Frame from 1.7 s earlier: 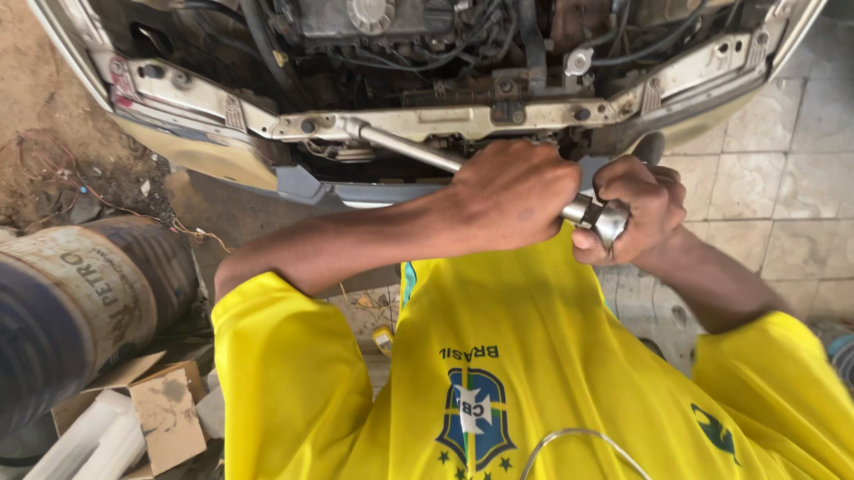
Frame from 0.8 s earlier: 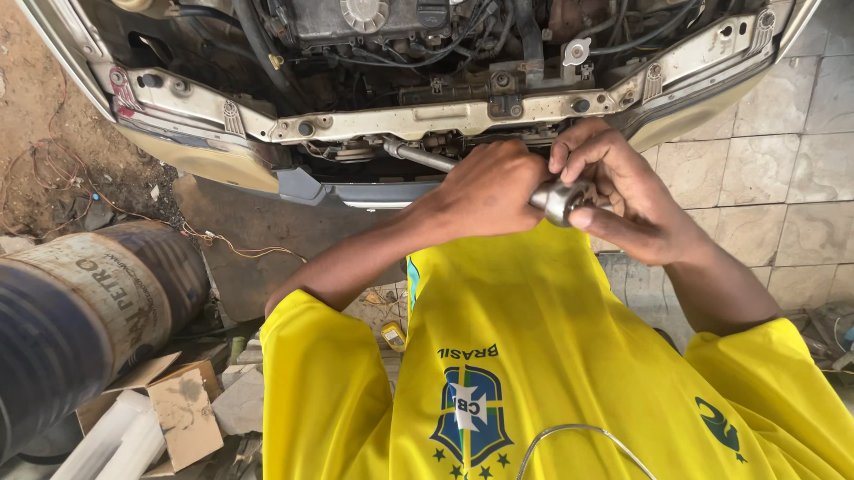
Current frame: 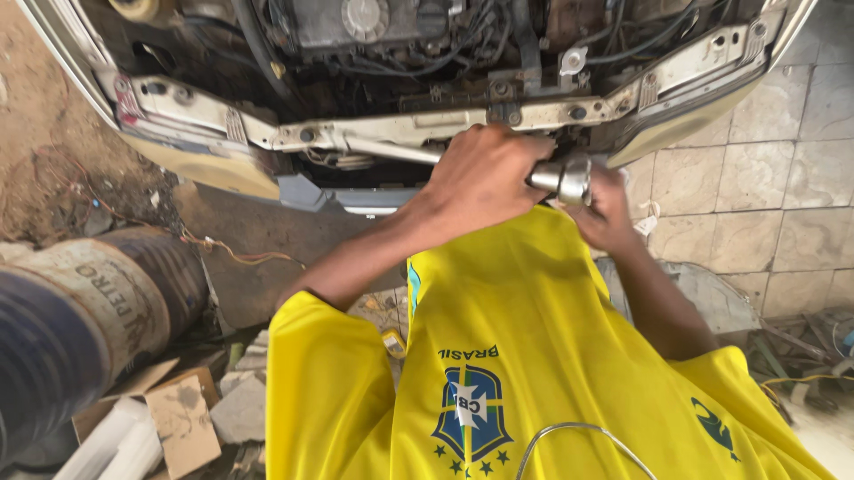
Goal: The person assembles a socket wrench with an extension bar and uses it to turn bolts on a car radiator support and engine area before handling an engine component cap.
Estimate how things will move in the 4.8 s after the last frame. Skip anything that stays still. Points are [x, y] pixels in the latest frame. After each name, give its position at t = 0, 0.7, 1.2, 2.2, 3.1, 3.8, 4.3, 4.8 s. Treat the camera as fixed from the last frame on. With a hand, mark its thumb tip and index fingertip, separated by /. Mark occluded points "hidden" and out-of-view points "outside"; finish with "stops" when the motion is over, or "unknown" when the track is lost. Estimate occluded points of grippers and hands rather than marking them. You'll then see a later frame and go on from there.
ratchet wrench with extension bar: [534, 176] [575, 105] [591, 88] [573, 85] [601, 112] stops
left hand: [535, 185]/[538, 163] [460, 139]/[443, 126] [491, 128]/[494, 110] [481, 116]/[472, 102] [473, 103]/[464, 105] stops
right hand: [552, 190]/[556, 175] [585, 159]/[584, 181] [610, 131]/[614, 142] [587, 130]/[593, 128] [551, 88]/[571, 73] [558, 80]/[573, 51] [558, 84]/[572, 53] [559, 83]/[575, 47]

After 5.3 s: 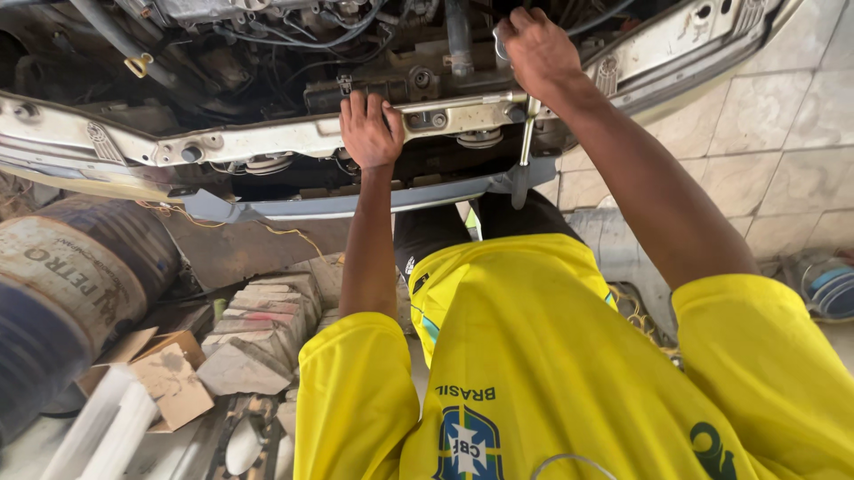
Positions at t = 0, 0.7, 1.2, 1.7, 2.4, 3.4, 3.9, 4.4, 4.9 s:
silver radiator cap: [504, 44] [524, 25] [563, 24] [503, 39] [496, 23] [499, 35] [505, 34] stops
right hand: [527, 57]/[509, 25] [521, 47]/[522, 10] [567, 44]/[567, 6] [514, 53]/[504, 27] [512, 60]/[497, 22] [491, 54]/[512, 31] [477, 38]/[515, 16] [518, 21]/[533, 22] outside

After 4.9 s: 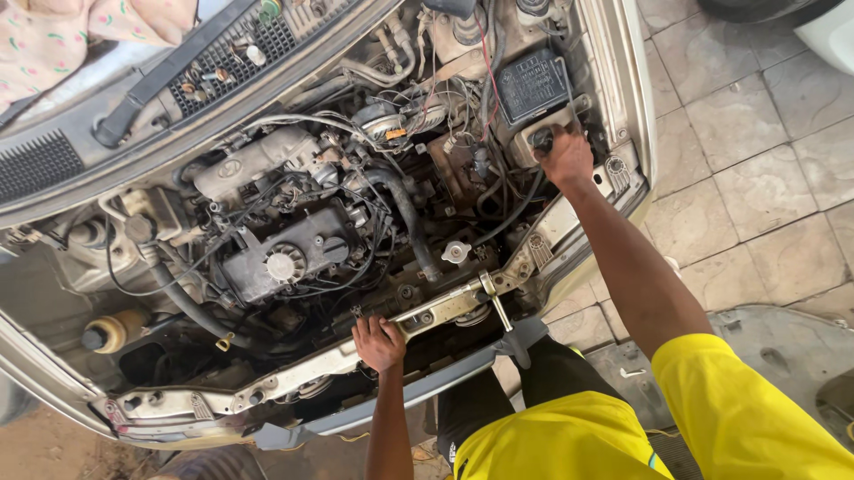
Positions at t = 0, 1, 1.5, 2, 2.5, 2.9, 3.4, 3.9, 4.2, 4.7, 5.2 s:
black coolant tank cap with hose: [542, 139] [541, 142] [535, 140] [568, 150] [594, 184] [578, 170] [545, 137] [544, 135] [540, 135] [538, 136] hidden
right hand: [534, 153]/[548, 129] [530, 158]/[554, 137] [526, 148]/[549, 135] [554, 152]/[572, 142] [572, 185]/[595, 164] [558, 176]/[587, 145] [531, 151]/[541, 136] [537, 146]/[540, 146] [536, 148]/[539, 142] [537, 148]/[541, 131] [546, 122]/[551, 115]

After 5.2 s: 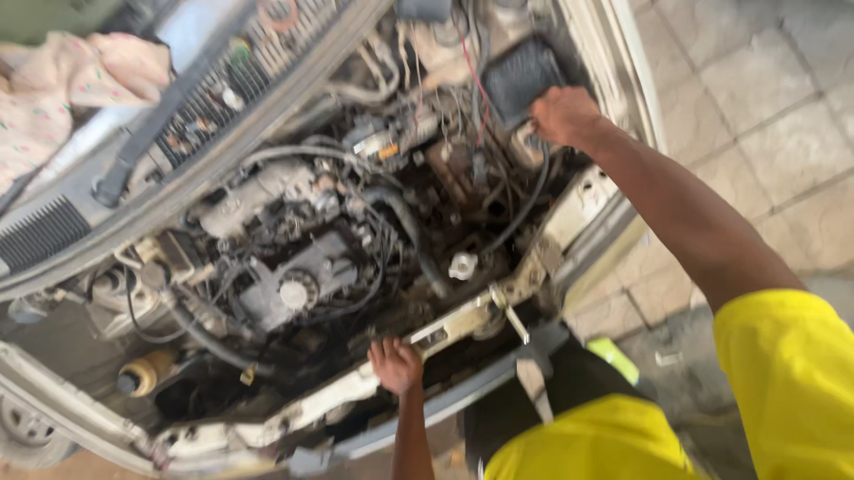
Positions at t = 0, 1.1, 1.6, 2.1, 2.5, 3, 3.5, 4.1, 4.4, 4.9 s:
right hand: [545, 122]/[551, 113] outside [544, 36]/outside [548, 44]/outside [546, 49]/outside [462, 161]/[456, 136] [396, 67]/[404, 54] [407, 77]/[415, 68] [392, 89]/[403, 74] [377, 132]/[383, 115]

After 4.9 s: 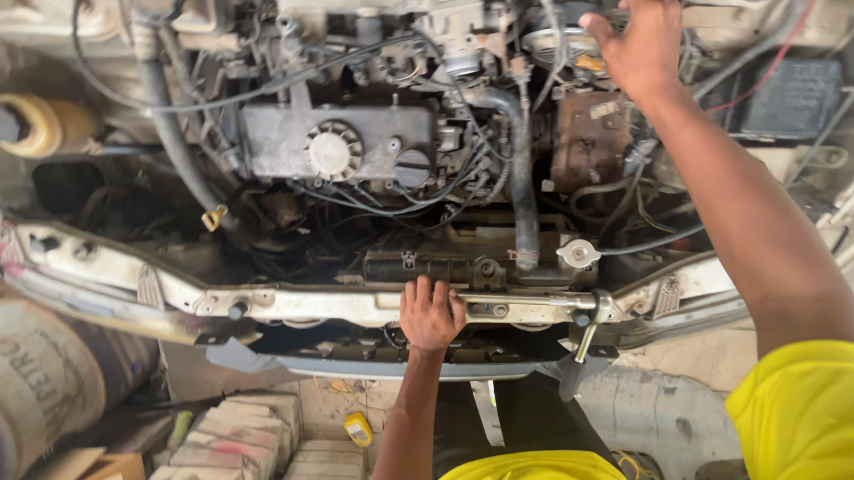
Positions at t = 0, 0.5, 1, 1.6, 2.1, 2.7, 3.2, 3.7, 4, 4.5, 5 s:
right hand: [587, 25]/[613, 8] [420, 171]/[424, 141] [411, 187]/[416, 147] [416, 180]/[443, 162] [411, 153]/[421, 177] [407, 153]/[430, 161] [421, 200]/[420, 188] [404, 189]/[416, 157] [406, 189]/[416, 151] [409, 195]/[411, 150] [414, 190]/[412, 147]

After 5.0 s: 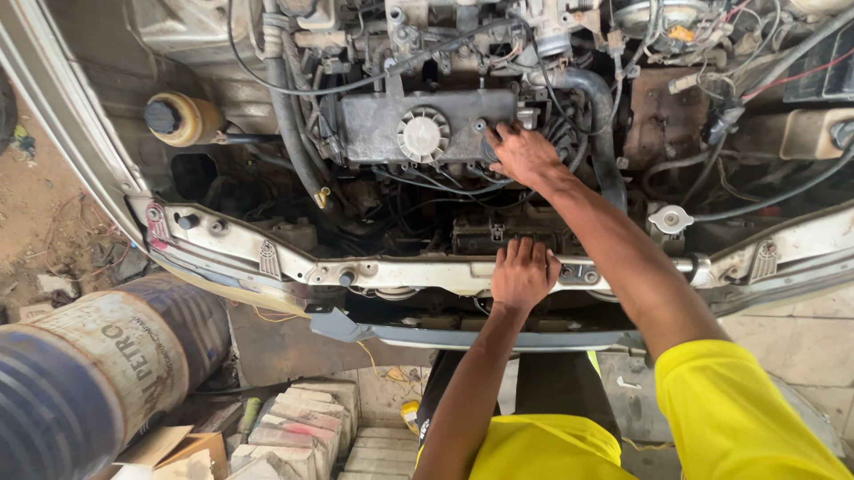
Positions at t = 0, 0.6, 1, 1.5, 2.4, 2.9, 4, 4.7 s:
black oil filler cap: [498, 141] [564, 123] [586, 135] [498, 148] stops
silver fluted metal cup: [423, 135] [423, 135] [423, 135] [423, 135] [423, 135] [423, 135] [403, 144] [457, 109]
left hand: [548, 251]/[537, 258] [547, 253]/[537, 259] [548, 253]/[538, 259] [546, 253]/[537, 260] [548, 254]/[537, 261] [549, 252]/[538, 261] [566, 267]/[555, 244] [561, 265]/[548, 253]
right hand: [493, 167]/[492, 127] [564, 131]/[564, 110] [589, 140]/[588, 121] [499, 155]/[497, 134] [502, 165]/[500, 142] [486, 158]/[503, 143] [424, 168]/[388, 145] [463, 128]/[464, 94]

